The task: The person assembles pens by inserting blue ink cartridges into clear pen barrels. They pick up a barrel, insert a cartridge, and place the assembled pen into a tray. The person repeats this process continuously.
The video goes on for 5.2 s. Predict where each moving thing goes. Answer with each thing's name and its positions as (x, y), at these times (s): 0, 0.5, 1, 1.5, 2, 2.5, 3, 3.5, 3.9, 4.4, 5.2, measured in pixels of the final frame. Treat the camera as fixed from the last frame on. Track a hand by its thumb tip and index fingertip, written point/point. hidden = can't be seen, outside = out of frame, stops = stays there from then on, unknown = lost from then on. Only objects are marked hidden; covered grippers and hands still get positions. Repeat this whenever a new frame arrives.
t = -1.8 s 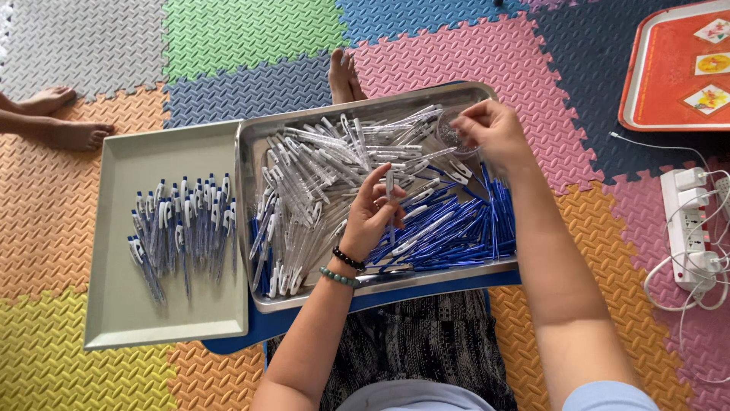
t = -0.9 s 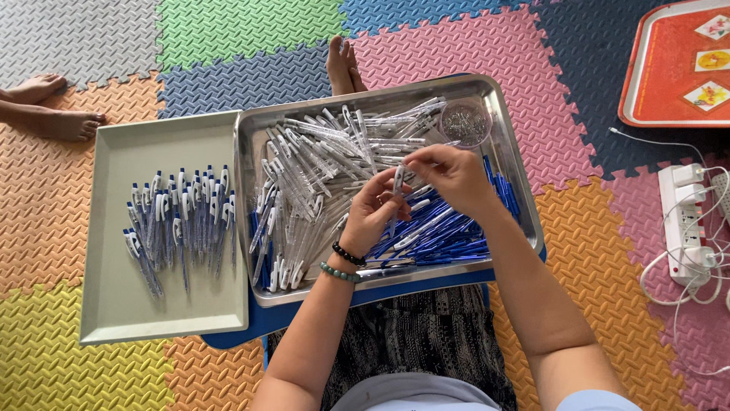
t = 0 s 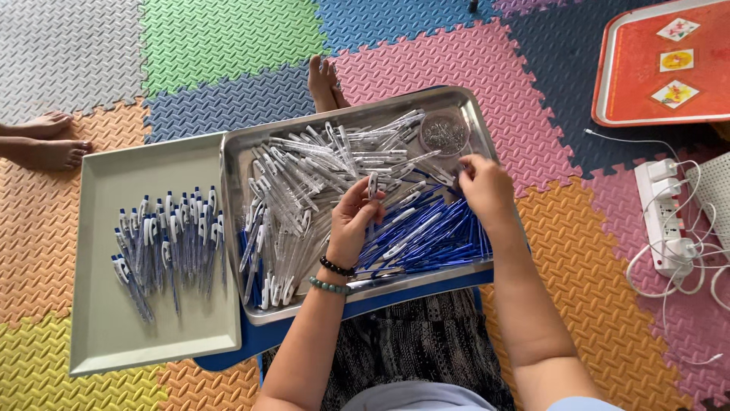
blue ink cartridge: (439, 177) (402, 200) (399, 155) (394, 151) (376, 174) hidden hidden hidden hidden hidden hidden
left hand: (376, 202)/(371, 177) (388, 203)/(377, 182) (366, 194)/(373, 181) (369, 197)/(374, 183) (369, 197)/(374, 181) (364, 194)/(370, 180) (367, 194)/(373, 180) (375, 199)/(380, 187) stops
right hand: (464, 174)/(460, 163) (394, 208)/(389, 193) (420, 134)/(421, 115) (404, 129)/(404, 110) (371, 154)/(379, 143) (453, 155)/(454, 150) (458, 195)/(461, 192) (394, 156)/(401, 139) (386, 158)/(394, 143) (382, 167)/(387, 154) (382, 160)/(385, 153)

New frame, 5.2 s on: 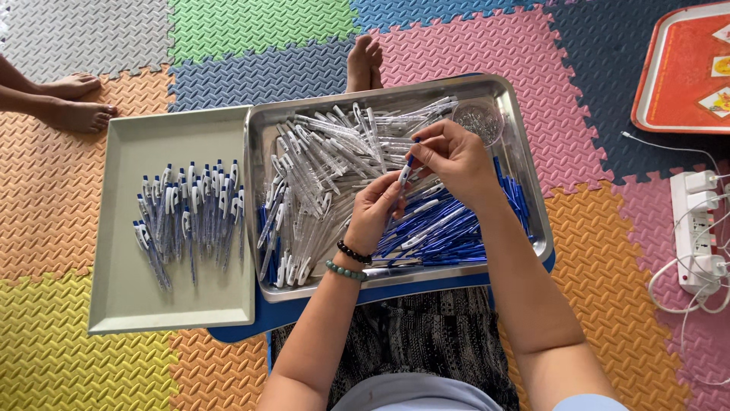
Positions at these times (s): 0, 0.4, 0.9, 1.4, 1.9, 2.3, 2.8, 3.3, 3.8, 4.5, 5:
clear pen barrel with white clip: (398, 193) (398, 192) (398, 191) (396, 190) (384, 180) (299, 193) (203, 207) stops
clear pen barrel with white clip: hidden hidden hidden hidden hidden (349, 245) (348, 239) (345, 207) (379, 202) (384, 191) (386, 192)
left hand: (398, 185)/(405, 172) (396, 184)/(404, 170) (396, 183)/(404, 171) (393, 184)/(402, 171) (382, 184)/(387, 168) (210, 202)/(201, 179) (361, 232)/(350, 219) (348, 191)/(345, 183) (377, 175)/(385, 170) (383, 177)/(383, 157) (384, 179)/(385, 160)
right hand: (413, 146)/(416, 139) (411, 145)/(415, 138) (412, 143)/(414, 148) (400, 157)/(405, 160) (441, 144)/(439, 135) (499, 159)/(501, 157) (486, 169)/(489, 167) (468, 127)/(467, 119) (479, 113)/(482, 108) (498, 113)/(495, 107) (497, 117)/(500, 114)

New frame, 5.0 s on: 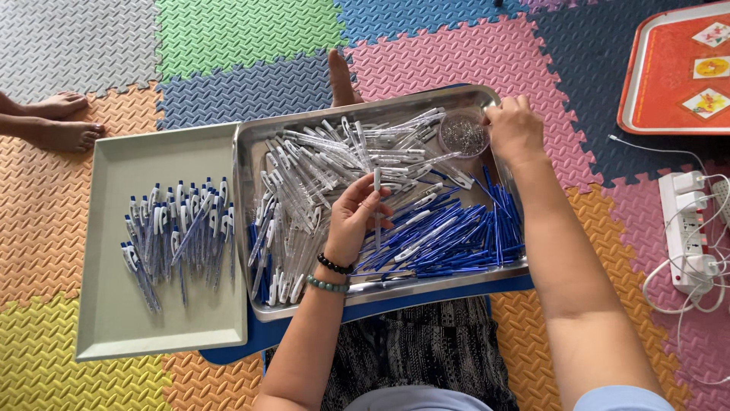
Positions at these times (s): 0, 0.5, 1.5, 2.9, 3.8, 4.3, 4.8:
blue ink cartridge: hidden hidden hidden (470, 185) (416, 157) (388, 187) hidden
left hand: (375, 193)/(376, 174) (377, 194)/(383, 182) (383, 199)/(388, 186) (381, 197)/(383, 183) (383, 203)/(388, 187) (382, 200)/(385, 185) (378, 201)/(380, 189)
right hand: (486, 126)/(489, 123) (409, 160)/(409, 155) (393, 175)/(394, 170) (486, 187)/(483, 182) (420, 142)/(424, 126) (387, 172)/(391, 169) (484, 177)/(488, 168)

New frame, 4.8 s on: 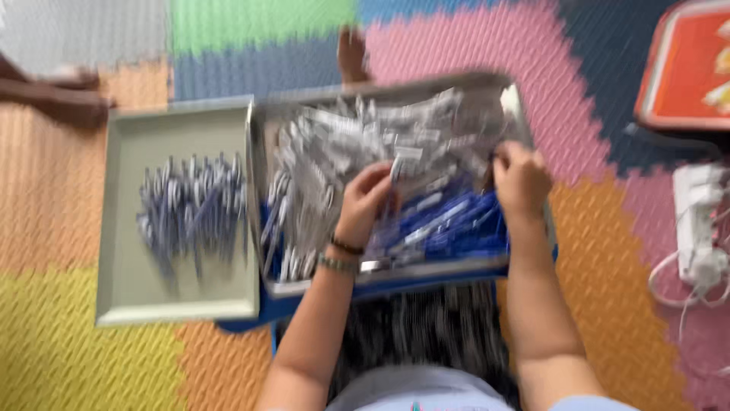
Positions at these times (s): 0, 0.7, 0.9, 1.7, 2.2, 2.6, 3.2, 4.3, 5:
blue pen plunger cap: hidden (407, 171) (406, 168) (404, 143) (398, 148) (398, 150) (397, 152) (400, 161) (396, 160)
right hand: (497, 161)/(502, 152) (404, 165)/(410, 154) (409, 156)/(416, 144) (401, 133)/(412, 127) (397, 131)/(405, 128) (398, 135)/(399, 131) (394, 138)/(399, 136) (397, 154)/(407, 159) (394, 154)/(397, 158)

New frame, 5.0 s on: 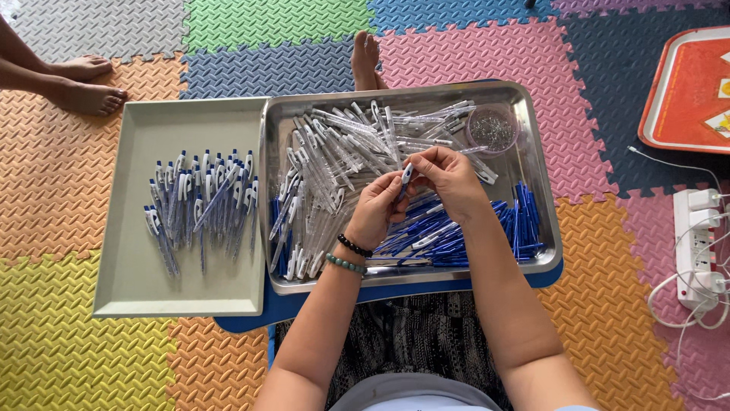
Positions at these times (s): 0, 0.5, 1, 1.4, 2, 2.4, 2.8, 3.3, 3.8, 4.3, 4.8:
clear pen barrel with white clip: (403, 187) (406, 188) (334, 164) hidden hidden hidden hidden hidden hidden hidden hidden
clear pen barrel with white clip: hidden hidden (362, 239) (362, 239) (362, 239) (362, 237) (371, 193) (375, 159) (396, 170) (399, 187) (398, 183)
left hand: (398, 178)/(410, 173) (401, 180)/(414, 174) (337, 169)/(341, 144) (243, 174)/(211, 157) (372, 209)/(368, 196) (370, 204)/(369, 198) (373, 176)/(368, 164) (363, 159)/(362, 153) (421, 165)/(415, 160) (419, 174)/(418, 173) (421, 174)/(415, 171)
right hand: (409, 158)/(412, 163) (413, 160)/(419, 165) (452, 156)/(452, 149) (486, 167)/(486, 161) (516, 176)/(520, 174) (506, 142)/(509, 136) (495, 133)/(498, 118) (502, 121)/(497, 109) (432, 171)/(426, 155) (428, 184)/(436, 165) (432, 181)/(431, 178)

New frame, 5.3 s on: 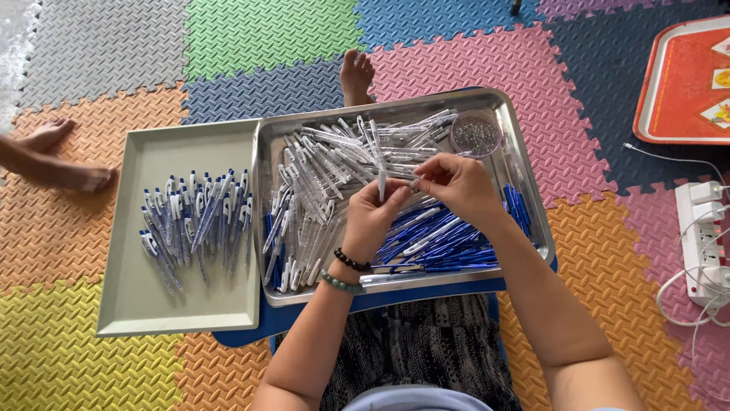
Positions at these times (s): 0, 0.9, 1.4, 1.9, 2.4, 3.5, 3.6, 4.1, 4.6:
small metal spring: (414, 182) (405, 177) (400, 177) (398, 181) hidden hidden hidden hidden hidden
blue ink cartridge: hidden hidden hidden hidden hidden (421, 206) (418, 201) (433, 186) (437, 208)
left hand: (409, 187)/(409, 182) (401, 188)/(404, 184) (388, 189)/(397, 189) (389, 193)/(397, 192) (381, 192)/(390, 186) (370, 186)/(386, 179) stops
right hand: (414, 187)/(415, 175) (403, 181)/(407, 171) (399, 169)/(408, 163) (396, 177)/(403, 171) (461, 181)/(463, 178) (429, 213)/(431, 209) (431, 209)/(433, 205) (452, 193)/(461, 189) (451, 192)/(457, 194)

